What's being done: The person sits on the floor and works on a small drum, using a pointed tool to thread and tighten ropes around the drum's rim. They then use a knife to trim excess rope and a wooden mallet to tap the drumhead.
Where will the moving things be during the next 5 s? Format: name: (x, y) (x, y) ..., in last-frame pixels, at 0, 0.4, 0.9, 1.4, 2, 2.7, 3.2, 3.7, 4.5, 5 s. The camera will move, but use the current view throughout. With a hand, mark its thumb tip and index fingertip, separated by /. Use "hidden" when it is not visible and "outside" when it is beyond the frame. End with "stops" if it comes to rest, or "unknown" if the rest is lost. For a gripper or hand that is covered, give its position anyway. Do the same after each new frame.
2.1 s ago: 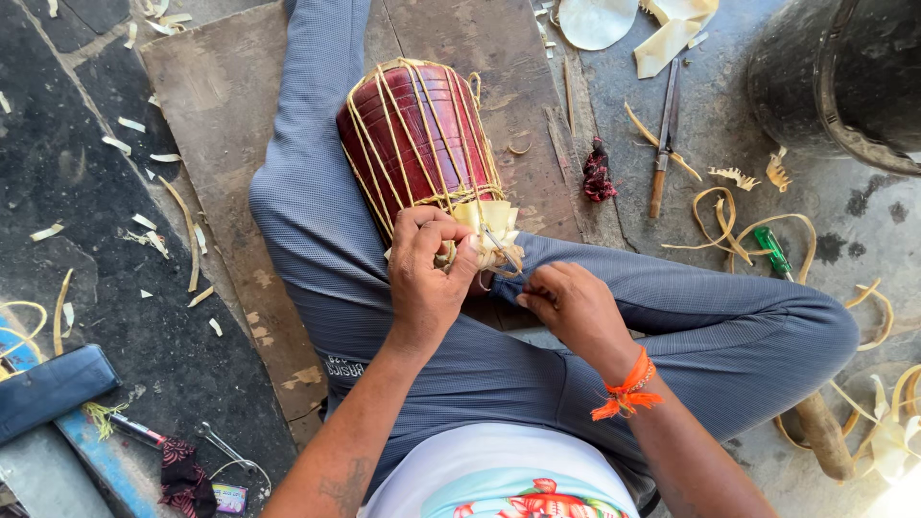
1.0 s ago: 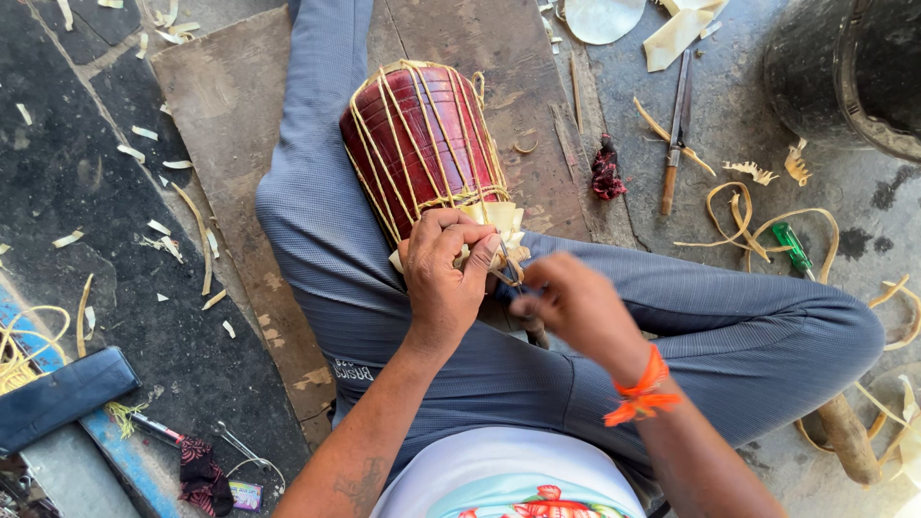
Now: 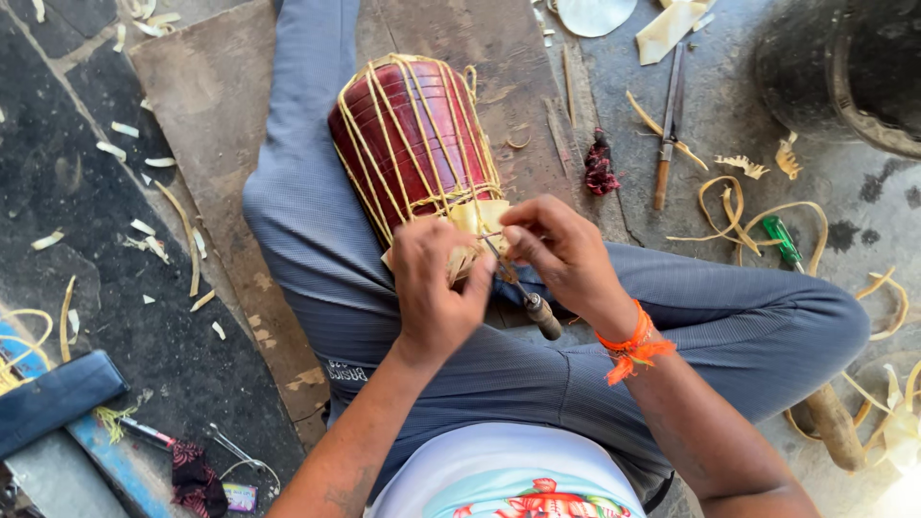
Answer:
small red laced drum: (419, 158) (416, 163) (439, 163) (427, 154) (429, 153) (437, 153) (437, 155) (442, 157) (424, 163) (424, 163)
wooden-handled awl: (534, 304) (549, 293) (678, 329) (549, 258) (563, 244) (545, 334) (543, 339) (521, 331) (524, 345) (524, 345)
thin rawhide lacing strip: (492, 239) (492, 259) (484, 282) (500, 255) (484, 280) (487, 275) (491, 275) (506, 276) (527, 305) (513, 268)
left hand: (491, 257)/(468, 240) (489, 258)/(480, 258) (486, 252)/(472, 253) (474, 235)/(460, 236) (491, 244)/(484, 239) (492, 230)/(485, 225) (494, 231)/(489, 228) (502, 270)/(504, 252) (525, 325)/(529, 282) (526, 286)/(522, 253)
right hand: (514, 235)/(511, 223) (529, 302)/(540, 294) (629, 360)/(621, 342) (516, 272)/(522, 272) (559, 258)/(539, 235) (558, 363)/(538, 313) (558, 366)/(535, 320) (521, 342)/(505, 300) (554, 317)/(559, 305) (529, 272)/(531, 260)

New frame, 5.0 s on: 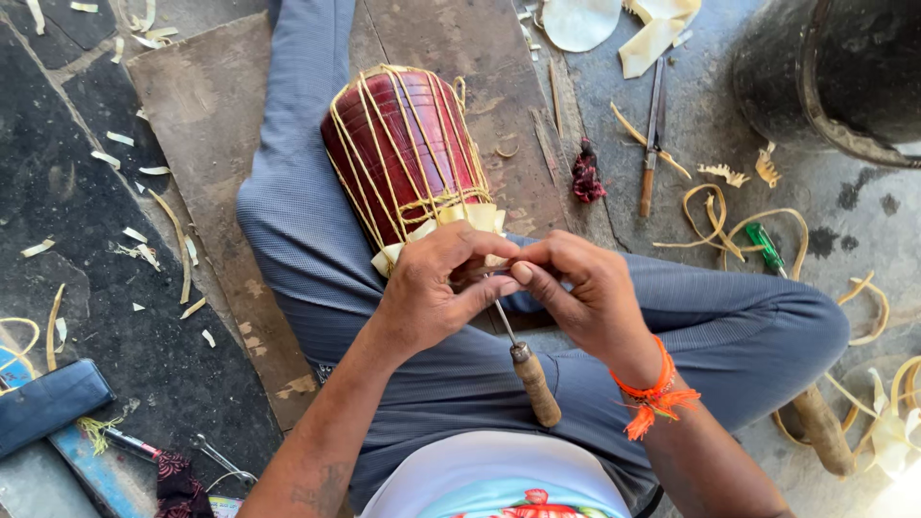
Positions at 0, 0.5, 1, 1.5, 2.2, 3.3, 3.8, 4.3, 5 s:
wooden-handled awl: (518, 350) (518, 350) (518, 350) (518, 350) (621, 401) (632, 163) (528, 332) (524, 326) (501, 314)
thin rawhide lacing strip: (501, 268) (472, 245) (463, 243) (471, 239) (513, 280) (460, 245) (469, 267) (469, 275) (456, 286)
left hand: (514, 285)/(509, 252) (449, 239)/(442, 236) (451, 232)/(442, 239) (463, 253)/(446, 217) (472, 242)/(458, 241) (452, 230)/(456, 240) (447, 266)/(447, 248) (447, 252)/(439, 251) (436, 308)/(441, 285)
right hand: (517, 272)/(519, 260) (492, 222)/(504, 227) (474, 234)/(473, 227) (481, 219)/(481, 224) (615, 422)/(606, 428) (602, 168)/(586, 138) (555, 373)/(529, 310) (540, 362)/(521, 299) (496, 342)/(493, 311)

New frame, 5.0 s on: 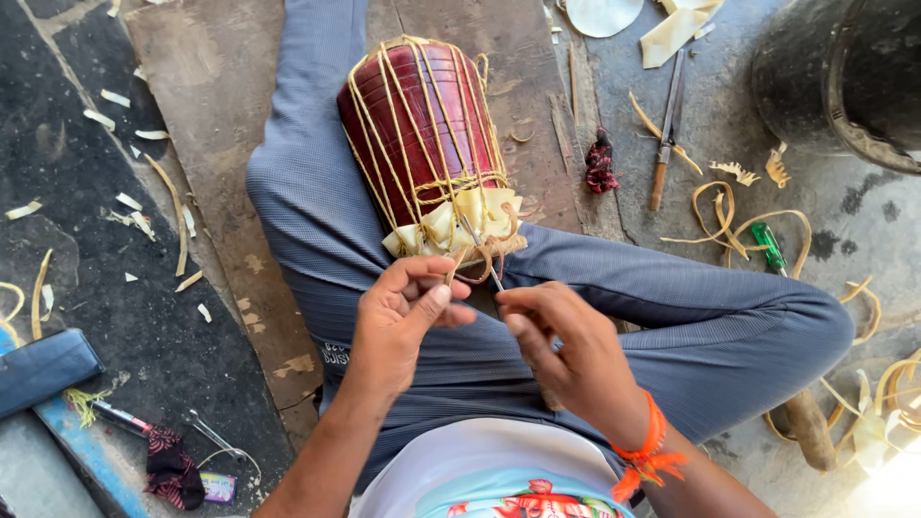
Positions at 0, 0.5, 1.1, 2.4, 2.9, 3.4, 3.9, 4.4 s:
small red laced drum: (426, 147) (426, 147) (426, 147) (409, 143) stops
wooden-handled awl: (507, 299) (521, 336) stops
thin rawhide lacing strip: (466, 268) (490, 293) (484, 258) (469, 238) stops
left hand: (446, 289)/(451, 266) (474, 279)/(482, 264) (480, 269)/(475, 252) (459, 227)/(448, 235) (457, 230)/(447, 238) (460, 228)/(448, 237) (457, 223)/(450, 229) (458, 223)/(453, 222)
right hand: (508, 325)/(506, 293) (512, 320)/(512, 303) (491, 261)/(496, 253) (470, 225)/(465, 209) (477, 227)/(471, 213) stops

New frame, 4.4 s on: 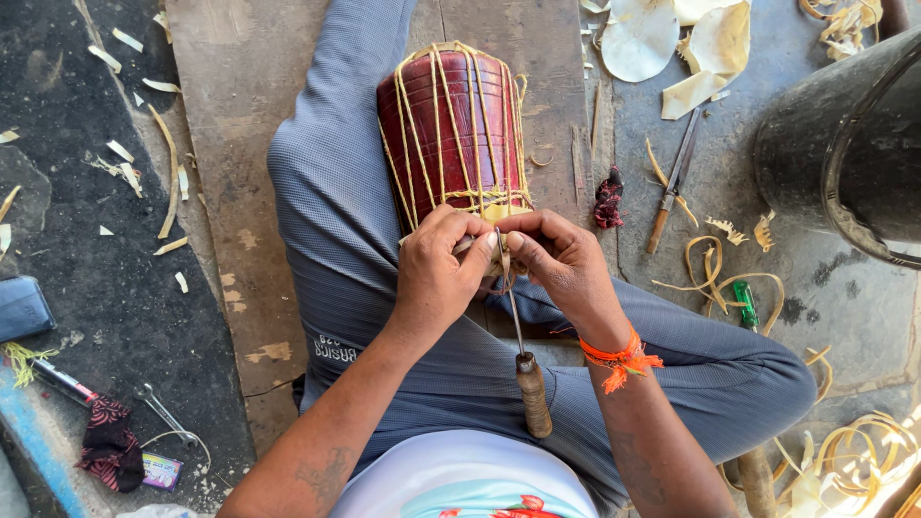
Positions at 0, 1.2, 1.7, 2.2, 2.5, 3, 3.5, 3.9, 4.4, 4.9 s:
wooden-handled awl: (522, 354) (522, 354) (522, 354) (522, 354) (522, 354) (665, 425) (538, 262) (545, 248) (534, 231) (572, 352)
thin rawhide lacing strip: (502, 250) (503, 248) (504, 252) (513, 265) (505, 264) (476, 253) (477, 248) (491, 250) (489, 252) (472, 241)
left hand: (490, 234)/(485, 233) (487, 231)/(474, 233) (498, 236)/(483, 240) (521, 296)/(490, 275) (517, 280)/(502, 267) (471, 250)/(456, 254) (476, 236)/(458, 229) (489, 247)/(475, 233) (476, 245)/(475, 241) (491, 248)/(485, 235)
right hand: (511, 236)/(500, 227) (515, 239)/(520, 236) (510, 235)/(508, 232) (524, 223)/(523, 234) (535, 294)/(535, 279) (617, 424)/(616, 431) (503, 271)/(499, 262) (518, 250)/(506, 247) (507, 233)/(501, 229) (571, 370)/(571, 302)

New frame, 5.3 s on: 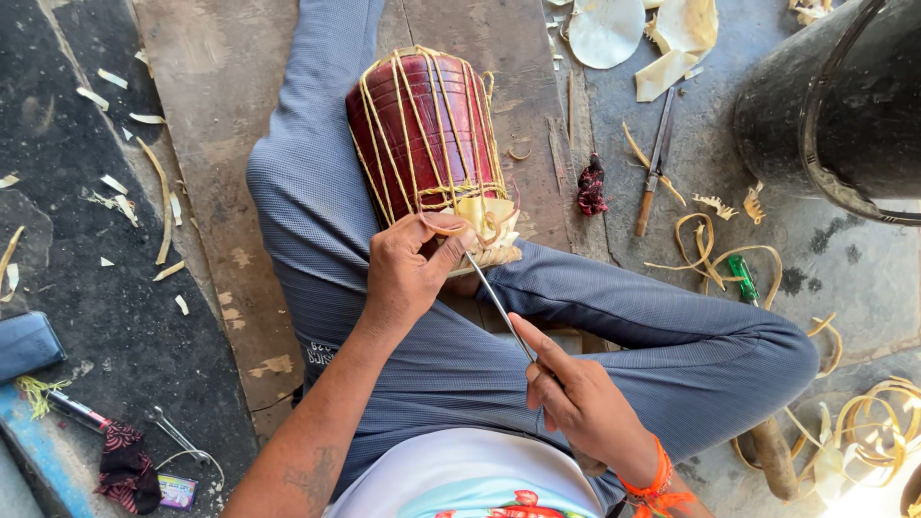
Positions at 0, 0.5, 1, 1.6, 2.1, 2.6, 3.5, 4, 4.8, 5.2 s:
small red laced drum: (429, 150) (426, 144) (439, 154) (449, 149) (443, 145) (443, 145) (433, 143) stops
wooden-handled awl: (528, 353) (529, 365) (502, 335) (518, 355) stops
thin rawhide lacing strip: (439, 227) (439, 228) (464, 287) (465, 270) (486, 268) (484, 279) (472, 276) (471, 271) (472, 255) (477, 249)
left hand: (469, 232)/(463, 225) (471, 232)/(465, 226) (453, 272)/(462, 249) (452, 261)/(454, 248) (476, 264)/(488, 246) (474, 280)/(484, 265) (454, 237)/(451, 235) (453, 231)/(452, 226) (459, 233)/(456, 232) (468, 262)/(457, 226)
right hand: (533, 373)/(515, 312) (529, 376)/(510, 315) (503, 352)/(497, 292) (483, 285)/(482, 262) (486, 293)/(505, 255) (499, 278)/(505, 265) (471, 277)/(479, 265) (494, 313)/(500, 302) (476, 235)/(474, 217) (494, 225)/(499, 226)

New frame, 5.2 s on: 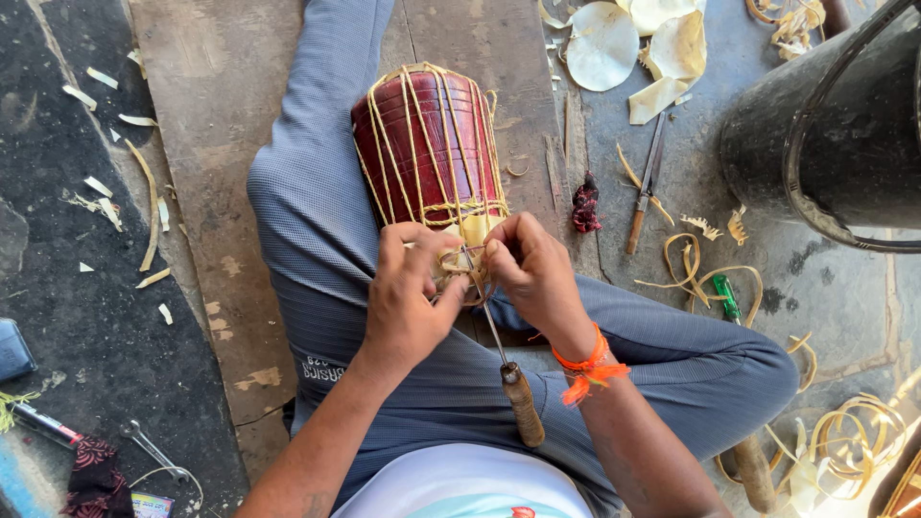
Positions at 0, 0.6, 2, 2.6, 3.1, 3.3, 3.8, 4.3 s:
small red laced drum: (432, 163) (427, 177) (452, 169) (418, 184) (460, 121) (473, 139) (427, 100) (421, 107)
wooden-handled awl: (508, 370) (641, 453) (608, 241) (591, 218) stops
long knife with wooden handle: (646, 184) (646, 184) (646, 184) (638, 170) (767, 110) (688, 143) outside outside
thin rawhide lacing strip: (475, 266) (455, 285) hidden (297, 259) (353, 241) (364, 255) (387, 280) (398, 274)
left hand: (466, 279)/(457, 244) (460, 255)/(447, 254) (447, 161)/(468, 163) (316, 198)/(322, 212) (376, 166)/(373, 175) (387, 187)/(386, 199) (423, 224)/(425, 220) (298, 246)/(288, 237)
right hand: (492, 243)/(496, 244) (636, 484)/(630, 467) (581, 246)/(583, 241) (608, 201)/(633, 197) (738, 187)/(752, 162) (577, 238)/(599, 228) (511, 35)/(550, 35) (466, 88)/(484, 77)

